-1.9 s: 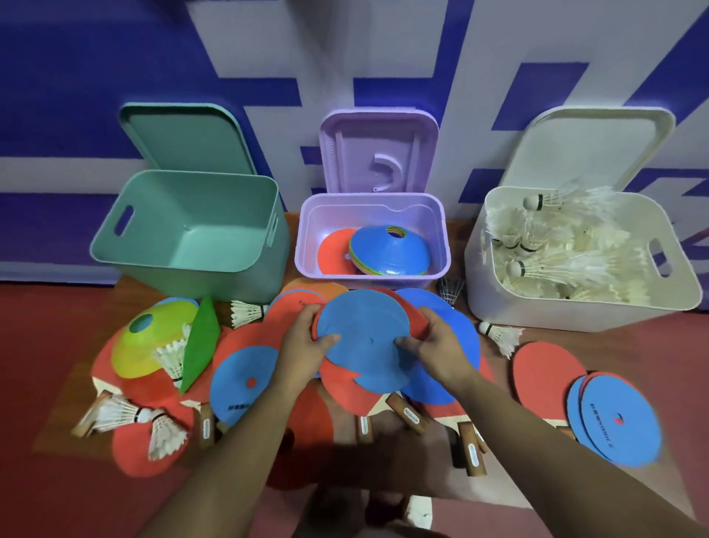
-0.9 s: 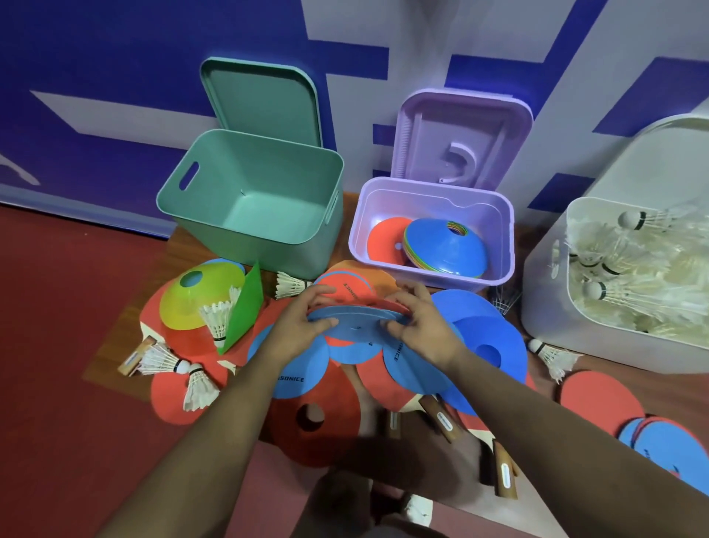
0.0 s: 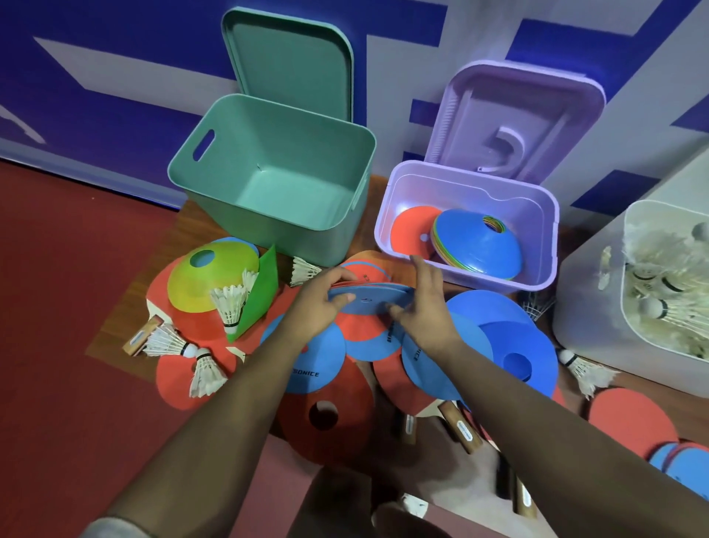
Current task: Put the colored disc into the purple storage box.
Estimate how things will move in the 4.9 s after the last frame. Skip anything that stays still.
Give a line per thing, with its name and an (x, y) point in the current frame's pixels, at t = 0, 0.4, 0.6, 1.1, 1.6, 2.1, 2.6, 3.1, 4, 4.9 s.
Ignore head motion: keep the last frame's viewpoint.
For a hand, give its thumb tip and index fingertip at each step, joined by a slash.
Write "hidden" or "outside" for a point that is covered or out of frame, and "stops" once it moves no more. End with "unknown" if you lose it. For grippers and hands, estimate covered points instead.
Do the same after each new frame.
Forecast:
stack of blue and red flat discs: (370, 298) (366, 259) (390, 243) (387, 219) (401, 227) (428, 241) (417, 230) (422, 222) stops
stack of colored cones with blue top: (476, 244) (476, 244) (476, 244) (470, 236) (467, 235) (503, 221) (477, 235) (477, 241) stops
blue flat disc: (445, 357) (445, 357) (445, 357) (445, 357) (445, 357) (445, 357) (445, 357) (440, 352) (384, 306) (382, 303)
red flat disc: (361, 322) (361, 322) (361, 322) (361, 322) (361, 322) (361, 322) (361, 322) (361, 322) (352, 309) (360, 306)
blue saucer cone: (513, 368) (513, 368) (513, 368) (513, 368) (513, 368) (513, 368) (513, 368) (513, 368) (462, 344) (466, 332)
left hand: (350, 296)/(356, 281) (338, 267)/(337, 249) (357, 249)/(351, 230) (378, 208)/(384, 171) (392, 207)/(392, 180) (427, 225)/(420, 208) (412, 232)/(416, 218) (422, 345)/(409, 337) (356, 290)/(352, 292) (368, 284)/(377, 270)
right hand: (391, 308)/(405, 264) (397, 279)/(407, 252) (413, 263)/(430, 233) (443, 235)/(483, 211) (448, 256)/(481, 217) (480, 235)/(523, 215) (480, 247)/(502, 225) (470, 352)/(490, 336) (428, 315)/(427, 304) (454, 336)/(471, 322)

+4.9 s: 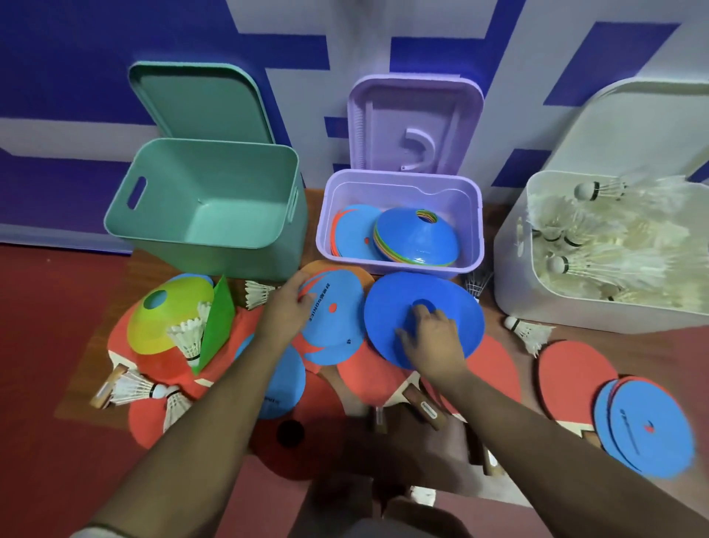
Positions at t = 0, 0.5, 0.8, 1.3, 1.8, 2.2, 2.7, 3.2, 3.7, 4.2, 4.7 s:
stack of colored cones with blue top: (417, 237) (417, 237) (417, 237) (417, 237) (417, 237) (396, 233) (405, 234) (413, 234) (423, 220) (415, 235) (418, 235)
blue flat disc: (332, 308) (350, 246) (348, 217) (348, 222) (344, 222) (352, 221) (354, 218) (351, 222) (367, 227) (376, 230) (371, 232)
red flat disc: (309, 315) (345, 268) (344, 233) (342, 229) (338, 231) (346, 230) (350, 229) (346, 232) (360, 238) (361, 236) (356, 232)
blue saucer cone: (415, 319) (435, 245) (434, 211) (424, 218) (425, 218) (434, 205) (415, 216) (418, 234) (423, 221) (416, 233) (419, 231)
left hand: (312, 294)/(319, 279) (316, 245)/(312, 239) (325, 207)/(321, 204) (326, 210)/(320, 209) (322, 213)/(316, 212) (330, 209)/(325, 208) (330, 203)/(326, 197) (330, 205)/(325, 201) (341, 214)/(338, 209) (351, 223)/(351, 212) (314, 335)/(318, 334)
right hand: (400, 325)/(415, 309) (450, 241)/(467, 257) (427, 213)/(440, 208) (405, 219)/(419, 194) (384, 253)/(408, 196) (407, 239)/(431, 188) (385, 248)/(395, 209) (382, 257)/(409, 209) (397, 230)/(425, 204) (394, 239)/(419, 214) (403, 346)/(409, 332)

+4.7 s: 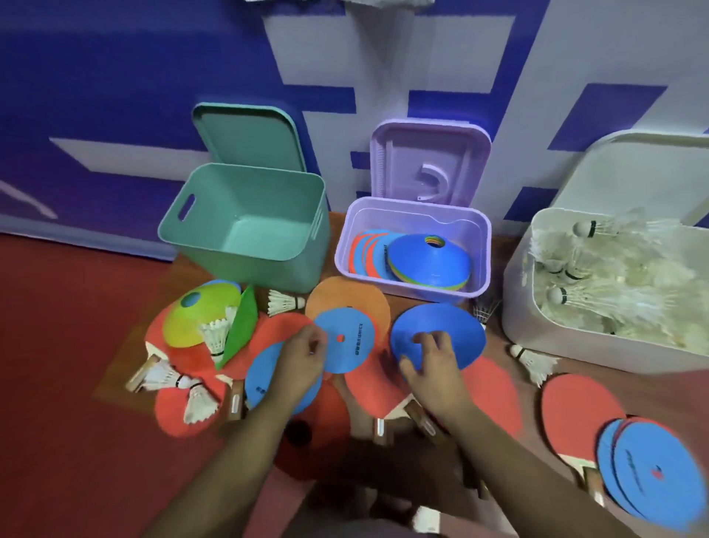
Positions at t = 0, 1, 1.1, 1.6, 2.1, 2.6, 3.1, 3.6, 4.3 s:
white feather shuttlecock: hidden (196, 312) (182, 304) (154, 304) (187, 289) (211, 284) (203, 287) (210, 298) (107, 376)
white feather shuttlecock: (215, 337) (215, 337) (215, 337) (205, 312) (178, 280) (206, 276) (197, 279) (202, 291) (97, 368)
white feather shuttlecock: (284, 302) (284, 302) (284, 302) (284, 302) (281, 302) (278, 303) (279, 294) (221, 266) (132, 342)
left hand: (322, 342)/(326, 342) (186, 315)/(189, 309) (175, 306)/(175, 304) (155, 306)/(152, 282) (195, 306)/(195, 275) (208, 300)/(209, 274) (200, 300)/(203, 275) (211, 317)/(209, 284) (114, 396)/(104, 365)
right hand: (402, 358)/(411, 348) (233, 315)/(244, 301) (210, 306)/(220, 290) (220, 310)/(225, 305) (194, 288)/(194, 281) (265, 309)/(277, 297) (273, 304)/(282, 290) (211, 275)/(206, 281) (176, 415)/(195, 411)

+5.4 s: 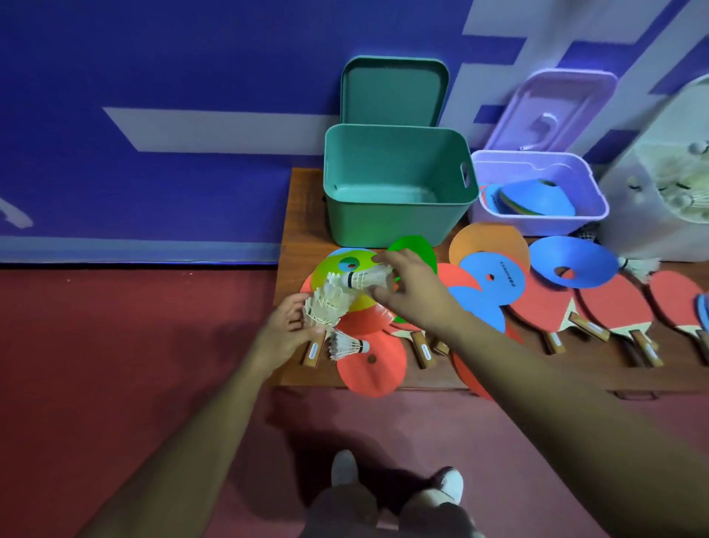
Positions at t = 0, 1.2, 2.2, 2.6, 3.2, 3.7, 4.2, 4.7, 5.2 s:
stack of blue and red flat discs: (703, 311) (703, 311) (703, 311) (703, 311) (703, 311) (703, 311) (703, 311) outside (685, 331)
white feather shuttlecock: (322, 311) (303, 311) (587, 183) outside outside outside outside outside outside
white feather shuttlecock: (329, 302) (309, 301) (606, 175) hidden hidden hidden hidden hidden hidden
white feather shuttlecock: (337, 291) (316, 290) (635, 164) hidden hidden hidden hidden hidden hidden
white feather shuttlecock: (370, 278) (323, 280) (628, 160) hidden hidden hidden hidden hidden hidden
white feather shuttlecock: (346, 345) (357, 334) (619, 157) hidden hidden hidden hidden hidden hidden
left hand: (327, 334)/(317, 301) (308, 334)/(295, 303) (587, 202)/(581, 171) outside outside outside outside/(706, 155) outside/(701, 285) outside/(694, 301)
right hand: (371, 292)/(374, 262) (368, 340)/(362, 336) (666, 158)/(677, 162) outside outside outside outside outside outside

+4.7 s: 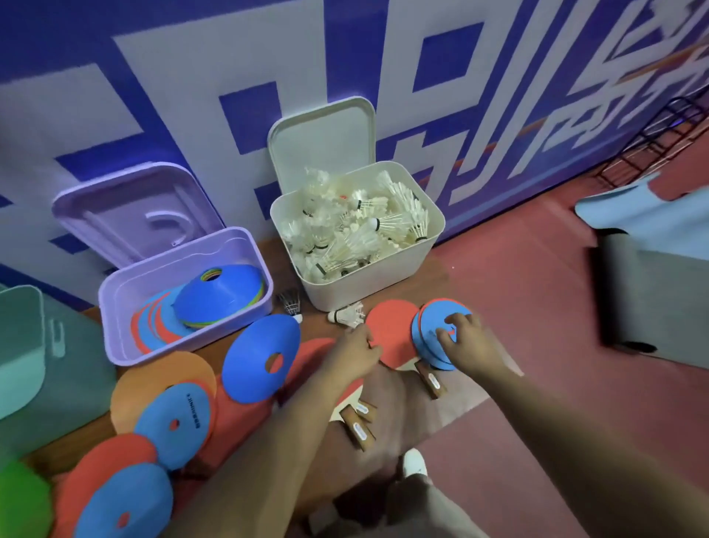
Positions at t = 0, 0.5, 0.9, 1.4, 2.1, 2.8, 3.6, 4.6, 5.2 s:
blue saucer cone: (261, 358) (261, 358) (261, 358) (261, 358) (261, 358) (261, 358) (261, 358) (232, 352) (206, 287)
stack of blue and red flat discs: (442, 333) (446, 335) (433, 342) (401, 335) (187, 431) (106, 459) (184, 404) (131, 400) (87, 357)
blue flat disc: (174, 425) (174, 425) (174, 425) (174, 425) (175, 423) (177, 420) (178, 405) (129, 399) (86, 355)
left hand: (376, 346)/(372, 341) (430, 331)/(408, 331) (427, 337)/(421, 333) (396, 338)/(383, 323) (159, 454)/(146, 436) (66, 477)/(55, 472) (143, 411)/(139, 398) (100, 419)/(88, 404) (56, 372)/(38, 370)
right hand: (440, 330)/(448, 323) (465, 329)/(481, 322) (458, 333)/(467, 332) (422, 327)/(414, 315) (218, 395)/(227, 397) (177, 411)/(193, 391) (182, 394)/(194, 373) (233, 322)/(232, 326) (233, 269)/(234, 263)

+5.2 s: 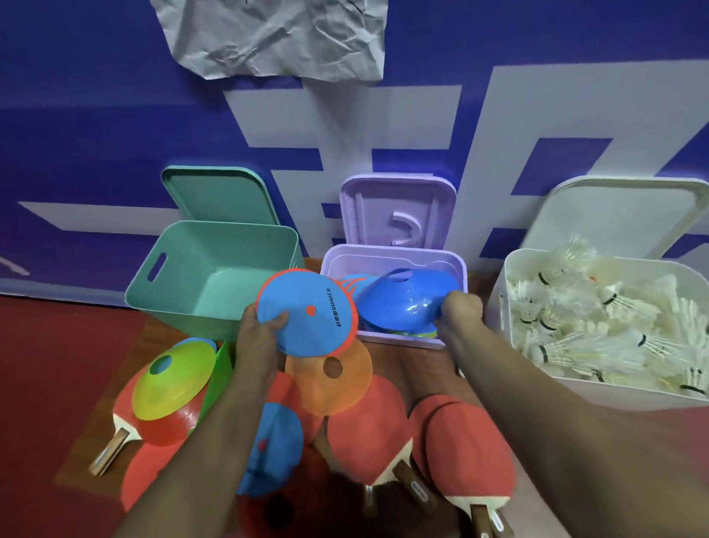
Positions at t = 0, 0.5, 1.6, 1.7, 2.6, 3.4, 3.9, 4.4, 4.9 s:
stack of colored cones with blue top: (405, 318) (405, 318) (408, 289) (415, 282) (407, 305) stops
blue saucer cone: (407, 298) (402, 299) (407, 286) (416, 279) (409, 302) stops
stack of blue and red flat discs: (308, 312) (318, 295) (330, 296) (343, 293) (353, 300) stops
blue flat disc: (309, 311) (319, 294) (332, 294) (344, 292) (356, 300) stops
orange saucer cone: (330, 374) (330, 374) (330, 374) (330, 374) (330, 374) (332, 387) (302, 425) (240, 412) (223, 388)
left hand: (290, 314)/(279, 304) (303, 294)/(294, 281) (315, 293)/(308, 283) (328, 289)/(321, 279) (310, 345)/(318, 343) (283, 343)/(300, 360) (263, 428)/(268, 409) (143, 413)/(144, 412) (171, 380)/(162, 383)
right hand: (444, 300)/(446, 293) (380, 327)/(392, 281) (389, 310)/(415, 271) (400, 303)/(428, 267) (376, 341)/(386, 335) (366, 380)/(368, 382) (357, 429)/(361, 429) (279, 402)/(275, 390) (251, 379)/(249, 364)

